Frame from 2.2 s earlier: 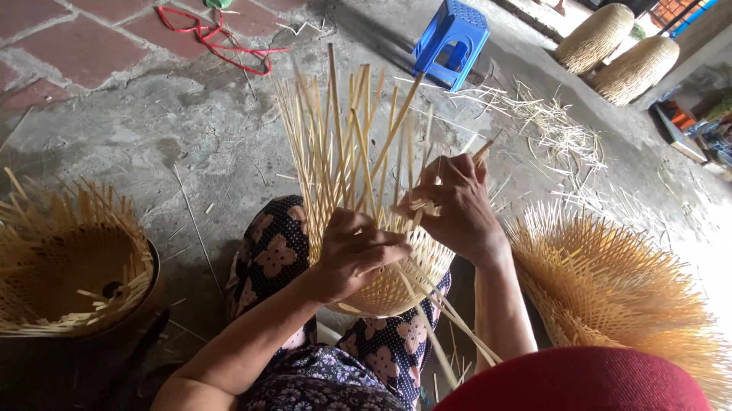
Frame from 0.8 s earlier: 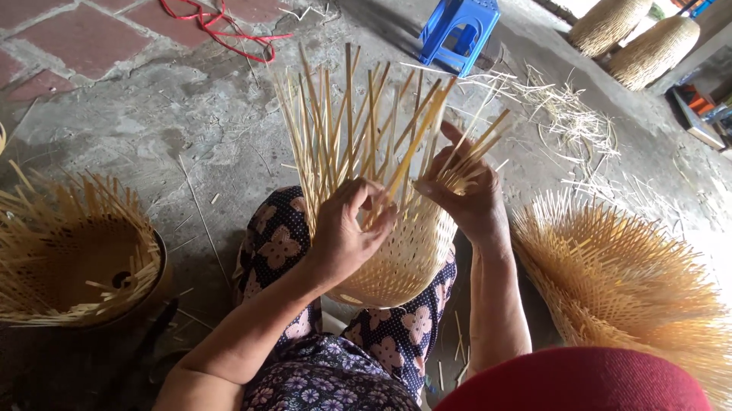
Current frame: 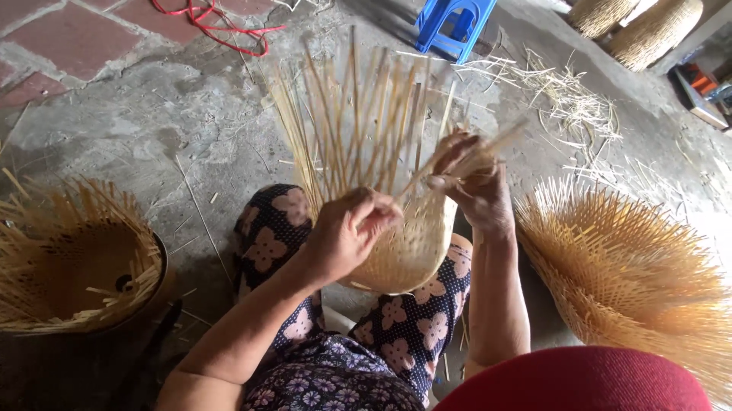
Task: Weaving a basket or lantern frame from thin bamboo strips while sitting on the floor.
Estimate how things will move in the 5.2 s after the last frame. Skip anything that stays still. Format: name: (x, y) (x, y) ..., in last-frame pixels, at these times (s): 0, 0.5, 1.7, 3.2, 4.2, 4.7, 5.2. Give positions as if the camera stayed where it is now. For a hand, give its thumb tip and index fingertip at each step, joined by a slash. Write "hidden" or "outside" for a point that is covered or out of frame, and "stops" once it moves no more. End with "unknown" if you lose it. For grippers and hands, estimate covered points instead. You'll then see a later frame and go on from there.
left hand: (391, 221)/(392, 207) (397, 221)/(399, 223) (394, 225)/(388, 218) (385, 216)/(381, 203) (378, 221)/(377, 194) (391, 226)/(384, 196) (400, 237)/(401, 230)
right hand: (433, 186)/(447, 177) (410, 197)/(416, 178) (415, 208)/(420, 191) (475, 171)/(472, 174) (451, 167)/(449, 157) (447, 172)/(447, 162) (430, 183)/(439, 154)

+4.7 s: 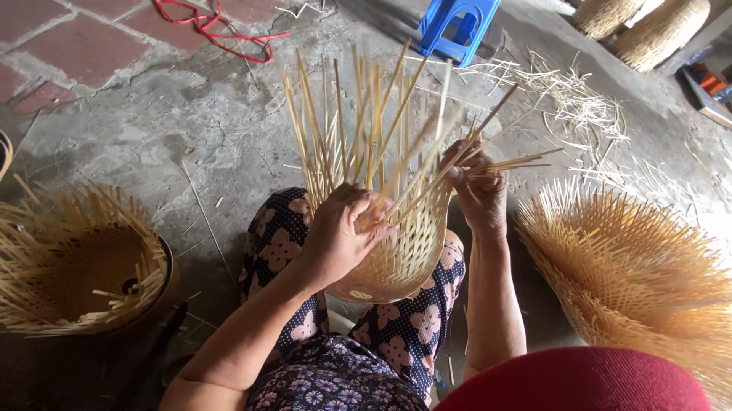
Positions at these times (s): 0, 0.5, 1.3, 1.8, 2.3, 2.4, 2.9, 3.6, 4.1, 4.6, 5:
left hand: (393, 227)/(386, 197) (402, 238)/(402, 230) (401, 231)/(406, 235) (404, 232)/(405, 234) (402, 227)/(394, 217) (402, 229)/(396, 215) (407, 218)/(393, 208) (384, 225)/(375, 244) (397, 228)/(389, 222) (396, 228)/(387, 222) (398, 227)/(392, 226)
right hand: (448, 172)/(448, 162) (431, 183)/(440, 155) (422, 205)/(433, 187) (419, 209)/(430, 184) (439, 182)/(450, 169) (443, 179)/(452, 167) (431, 182)/(442, 169) (408, 206)/(413, 187) (419, 223)/(432, 191) (444, 174)/(453, 164) (447, 172)/(445, 151)

